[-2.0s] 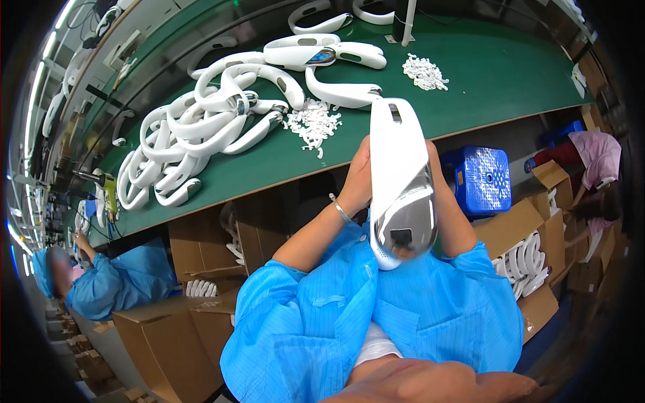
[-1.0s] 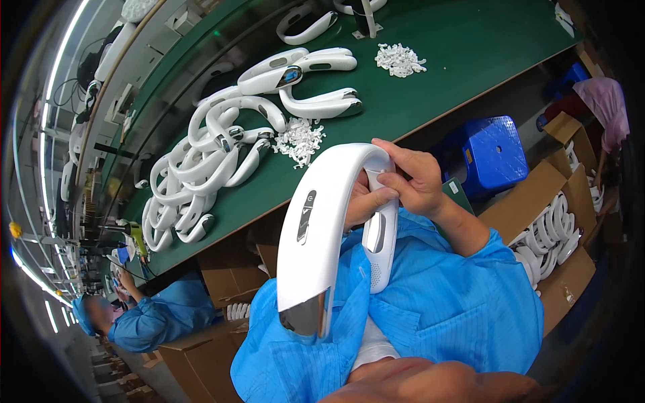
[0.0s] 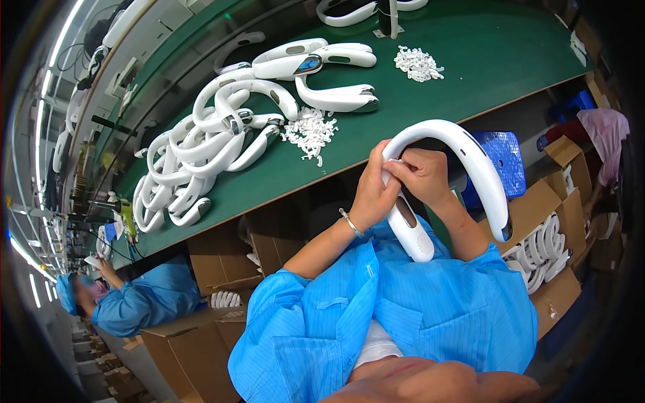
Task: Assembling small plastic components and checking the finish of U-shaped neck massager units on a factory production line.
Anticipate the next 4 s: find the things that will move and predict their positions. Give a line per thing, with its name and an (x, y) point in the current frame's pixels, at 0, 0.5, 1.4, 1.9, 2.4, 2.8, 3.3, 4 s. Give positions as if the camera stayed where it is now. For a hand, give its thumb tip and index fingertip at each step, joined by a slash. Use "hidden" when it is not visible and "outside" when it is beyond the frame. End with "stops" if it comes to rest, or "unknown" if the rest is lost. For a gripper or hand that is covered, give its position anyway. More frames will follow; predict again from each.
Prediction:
white U-shaped neck massager: (428, 136) (423, 133) (426, 148) (395, 97) (382, 66) (353, 25) (332, 37) (327, 72)
white U-shaped neck massager: (408, 4) (408, 4) (408, 4) (408, 4) (408, 4) (408, 4) (408, 4) outside
small white plastic clip: (390, 154) (393, 160) (399, 164) (375, 135) hidden hidden hidden hidden
left hand: (395, 176)/(388, 140) (395, 175)/(386, 141) (403, 177)/(397, 142) (381, 148)/(370, 122) (361, 101)/(353, 74) (343, 50)/(341, 42) (337, 46)/(339, 44) (331, 61)/(333, 61)
right hand: (388, 165)/(399, 168) (391, 164)/(401, 166) (415, 168)/(406, 155) (378, 148)/(382, 134) (358, 98)/(377, 103) (375, 51)/(363, 37) (373, 54)/(380, 48) (470, 13)/(466, 5)

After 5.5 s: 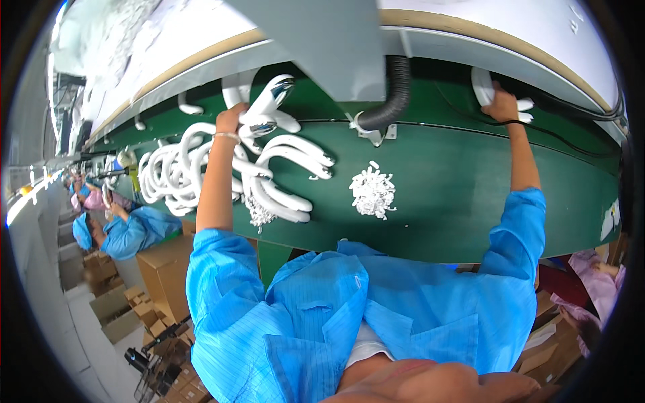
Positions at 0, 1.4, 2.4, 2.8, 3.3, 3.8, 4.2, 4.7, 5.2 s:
white U-shaped neck massager: (264, 106) (134, 188) (124, 204) (130, 201) (161, 208) (226, 190) (241, 204) (254, 202) (247, 212)
white U-shaped neck massager: (494, 101) hidden (444, 198) stops
white U-shaped neck massager: (490, 103) hidden (416, 222) stops
white U-shaped neck massager: (237, 91) (136, 185) (144, 174) stops
white U-shaped neck massager: (185, 103) (210, 81) (147, 173) (152, 165) stops
small white plastic clip: hidden hidden hidden hidden (241, 194) (314, 182) (231, 230) (212, 244) (197, 245)
left hand: (244, 104)/(247, 109) (139, 195)/(141, 197) (130, 211)/(133, 208) (134, 209)/(142, 203) (155, 202)/(167, 194) (225, 220)/(242, 208) (239, 227)/(248, 203) (246, 239)/(247, 205) (239, 234)/(238, 203)
right hand: (486, 109)/(494, 82) (216, 95)/(231, 77) (159, 199)/(158, 197) (155, 203)/(154, 199) (200, 226)/(202, 223) (327, 182)/(331, 177) (261, 220)/(260, 219) (245, 233)/(243, 229) (239, 234)/(233, 223)

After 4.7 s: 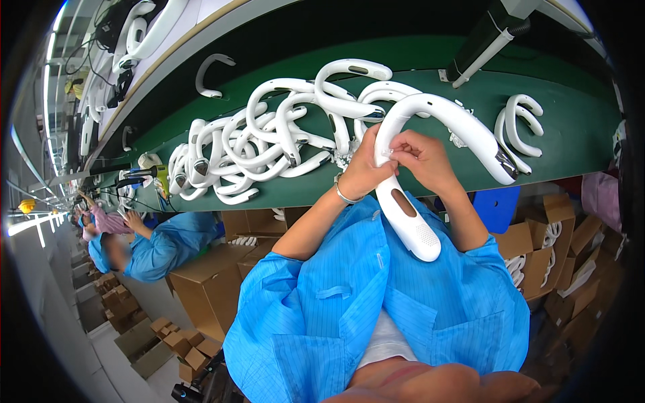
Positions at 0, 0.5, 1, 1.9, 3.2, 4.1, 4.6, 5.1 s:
white U-shaped neck massager: (405, 116) (408, 121) (407, 118) (398, 112) (334, 130) (336, 170) (351, 184) (367, 178)
small white plastic clip: (389, 152) (382, 148) (377, 145) (370, 146) (415, 131) hidden hidden hidden
small white plastic clip: hidden hidden hidden hidden hidden (377, 162) (379, 177) (367, 196)
left hand: (395, 163)/(389, 126) (392, 155)/(383, 123) (390, 154)/(380, 118) (389, 158)/(377, 116) (340, 153)/(347, 143) (343, 184)/(347, 169) (357, 198)/(358, 177) (368, 199)/(369, 180)
right hand: (394, 155)/(392, 151) (399, 150)/(396, 134) (395, 152)/(394, 126) (394, 153)/(380, 130) (423, 134)/(422, 130) (383, 173)/(380, 168) (383, 177)/(380, 174) (372, 197)/(372, 194)

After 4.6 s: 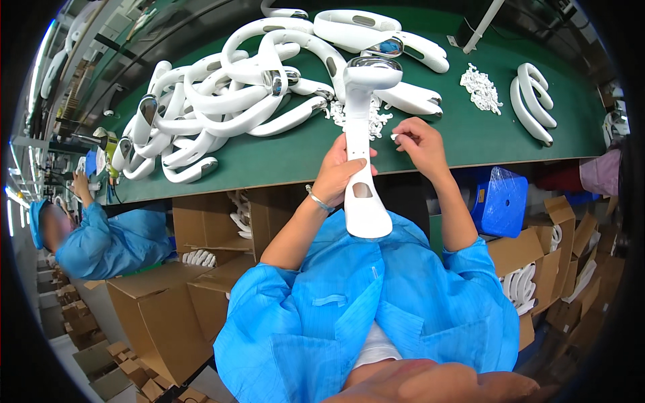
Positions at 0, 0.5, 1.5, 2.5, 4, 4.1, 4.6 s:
white U-shaped neck massager: (358, 136) (382, 126) (406, 140) (443, 88) (571, 103) stops
white U-shaped neck massager: (277, 10) (277, 10) (277, 10) (277, 10) outside (386, 13) (425, 70)
small white plastic clip: (394, 136) (382, 154) (385, 168) hidden hidden hidden hidden
small white plastic clip: hidden hidden hidden hidden hidden (476, 66) (439, 65)
left hand: (365, 163)/(363, 135) (383, 161)/(382, 137) (380, 176)/(375, 143) (443, 95)/(432, 73) (372, 15)/outside (390, 39)/(383, 8) (426, 103)/(424, 80)
right hand: (397, 138)/(394, 133) (388, 158)/(389, 154) (388, 173)/(391, 163) (480, 161)/(451, 148) (466, 85)/(466, 84) (473, 68)/(476, 68) (444, 70)/(439, 60)

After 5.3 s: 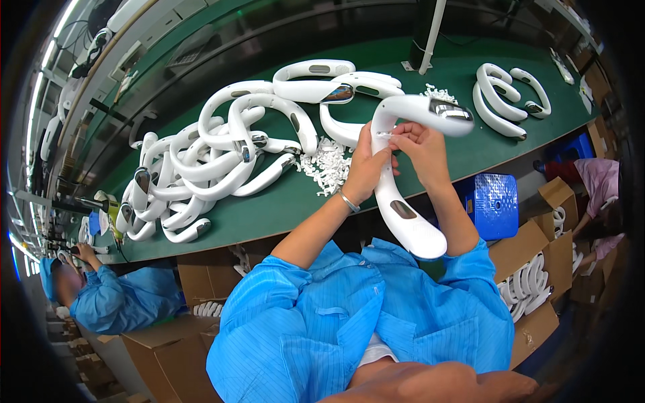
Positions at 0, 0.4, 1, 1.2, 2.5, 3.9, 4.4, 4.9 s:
white U-shaped neck massager: (388, 141) (408, 159) (399, 188) (403, 187) (395, 181) (387, 174) (387, 172) (370, 180)
small white plastic clip: (386, 136) (393, 147) hidden hidden hidden hidden (385, 174) (378, 170)
left hand: (389, 143)/(385, 126) (395, 152)/(391, 130) (391, 160)/(392, 140) (392, 174)/(396, 151) (379, 175)/(381, 149) (379, 184)/(382, 163) (375, 180)/(377, 162) (378, 173)/(383, 169)
right hand: (395, 139)/(396, 126) (407, 149)/(415, 118) (400, 156)/(397, 141) (395, 169)/(397, 149) (385, 179)/(387, 148) (380, 177)/(377, 170) (383, 176)/(378, 169) (388, 172)/(387, 166)

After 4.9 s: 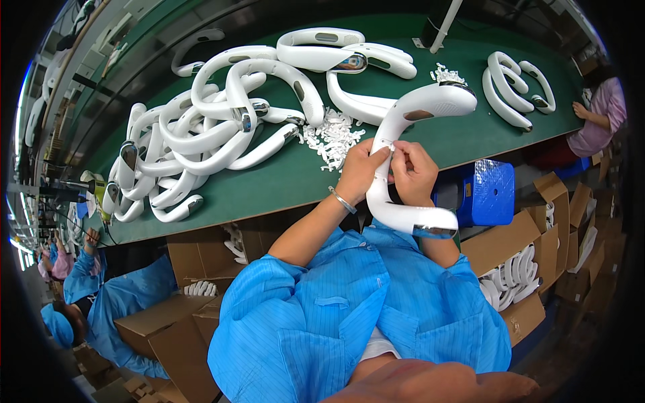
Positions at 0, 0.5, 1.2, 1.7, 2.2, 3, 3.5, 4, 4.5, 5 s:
white U-shaped neck massager: (383, 156) (376, 156) (335, 133) (285, 145) (306, 144) (341, 150) (350, 156) (369, 148) (375, 156) (366, 164)
small white plastic clip: (390, 146) (406, 142) outside hidden hidden hidden hidden hidden hidden hidden
small white plastic clip: hidden hidden hidden hidden (363, 133) (377, 131) (366, 151) (355, 171) (360, 172) hidden
left hand: (389, 150)/(394, 146) (380, 148)/(384, 144) (336, 151)/(345, 148) (291, 145)/(308, 144) (309, 145)/(316, 135) (345, 144)/(341, 132) (349, 150)/(354, 140) (355, 158)/(361, 149) (353, 163)/(363, 149) (356, 161)/(365, 154)
right hand: (400, 149)/(400, 143) (410, 147)/(407, 133) outside (391, 78)/(386, 73) (372, 134)/(367, 127) (379, 135)/(374, 130) (375, 154)/(371, 144) (364, 174)/(358, 170) (367, 175)/(365, 164) (370, 181)/(368, 167)

